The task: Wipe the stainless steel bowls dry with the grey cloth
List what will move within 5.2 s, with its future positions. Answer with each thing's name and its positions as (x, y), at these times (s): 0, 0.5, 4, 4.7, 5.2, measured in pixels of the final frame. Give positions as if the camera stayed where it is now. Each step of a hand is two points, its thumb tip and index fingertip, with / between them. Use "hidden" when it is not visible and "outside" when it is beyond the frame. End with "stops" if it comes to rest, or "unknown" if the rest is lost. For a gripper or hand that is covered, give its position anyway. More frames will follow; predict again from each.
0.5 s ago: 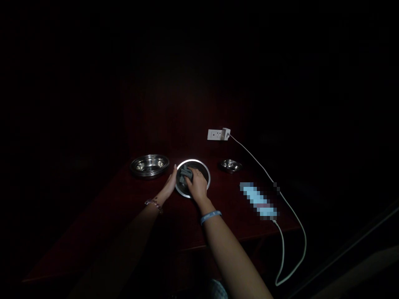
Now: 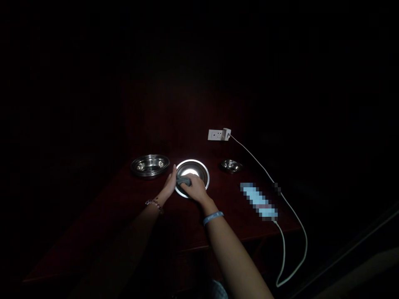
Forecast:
stainless steel bowl: (192, 179) (189, 177) hidden (189, 173) (185, 170)
grey cloth: (184, 180) (187, 182) (189, 174) (190, 170) (179, 182)
right hand: (181, 182)/(179, 178) (183, 184)/(183, 180) (188, 176)/(187, 170) (189, 175)/(191, 166) (182, 181)/(176, 177)

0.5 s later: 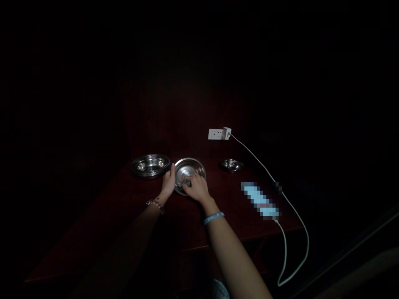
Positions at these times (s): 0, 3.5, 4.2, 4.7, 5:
stainless steel bowl: (190, 176) hidden (190, 173) (186, 169) (180, 165)
grey cloth: (188, 182) (189, 173) (191, 170) (179, 181) (196, 170)
right hand: (184, 184)/(183, 180) (188, 176)/(187, 169) (190, 174)/(191, 166) (182, 181)/(177, 177) (201, 170)/(195, 167)

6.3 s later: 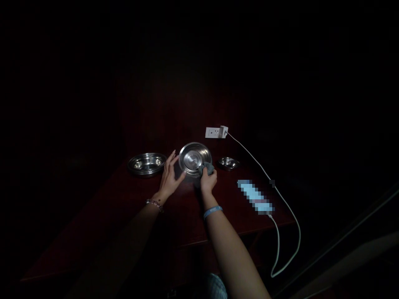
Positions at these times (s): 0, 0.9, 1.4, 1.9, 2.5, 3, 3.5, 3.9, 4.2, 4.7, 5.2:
stainless steel bowl: (195, 159) (188, 161) (187, 159) (185, 158) (180, 166) (181, 167) (181, 168) (183, 167) (186, 169) (189, 170) (191, 169)
grey cloth: (207, 169) (206, 164) (207, 167) (204, 168) (198, 169) (201, 167) (201, 164) (197, 166) (201, 167) (204, 165) (204, 161)
left hand: (186, 172)/(180, 156) (186, 177)/(195, 175) (186, 165)/(187, 164) (174, 159)/(176, 156) (166, 162)/(167, 158) (167, 162)/(170, 158) (167, 162)/(171, 158) (168, 160)/(174, 158) (172, 161)/(178, 159) (178, 162)/(182, 162) (183, 161)/(186, 159)
right hand: (205, 167)/(207, 167) (208, 162)/(206, 162) (214, 165)/(211, 163) (205, 165)/(202, 163) (198, 165)/(194, 165) (204, 165)/(202, 165) (203, 166)/(205, 158) (199, 166)/(199, 155) (206, 164)/(200, 154) (209, 163)/(205, 156) (207, 163)/(205, 155)

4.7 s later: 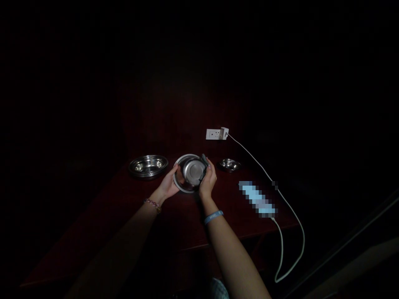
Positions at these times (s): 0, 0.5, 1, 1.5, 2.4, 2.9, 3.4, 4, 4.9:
stainless steel bowl: (190, 173) (192, 172) (193, 173) (191, 175) (186, 171) (184, 168) (184, 168) (182, 168) (186, 173)
grey cloth: (204, 167) (205, 163) (203, 162) (196, 163) (180, 163) (174, 166) (178, 166) (199, 162) (203, 169)
left hand: (178, 165)/(183, 164) (183, 164)/(186, 162) (188, 166)/(191, 169) (181, 162)/(190, 165) (171, 161)/(181, 162) (168, 162)/(177, 159) unknown
right hand: (210, 165)/(206, 158) (208, 165)/(205, 157) (202, 167)/(200, 157) (192, 171)/(190, 159) (175, 180)/(170, 168) (170, 185)/(163, 176) (175, 180)/(170, 169) (198, 167)/(199, 155) (207, 165)/(203, 160)

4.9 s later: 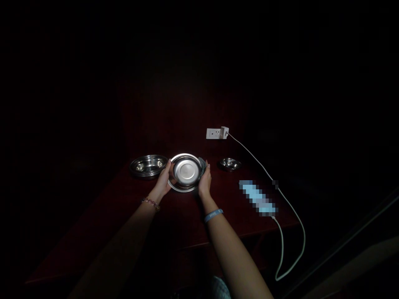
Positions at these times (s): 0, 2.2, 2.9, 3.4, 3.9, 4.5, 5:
stainless steel bowl: (186, 172) (188, 165) (185, 168) (184, 174) (187, 168) (189, 163) (185, 167)

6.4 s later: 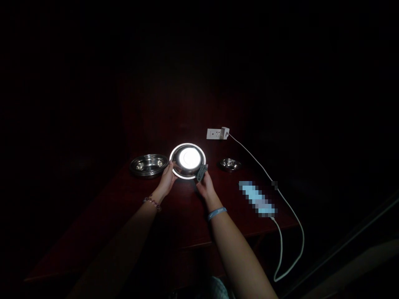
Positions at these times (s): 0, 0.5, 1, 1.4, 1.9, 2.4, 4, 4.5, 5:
stainless steel bowl: (188, 161) (183, 171) (186, 167) (190, 162) (186, 167) (185, 170) (185, 173) (189, 167) (185, 164)

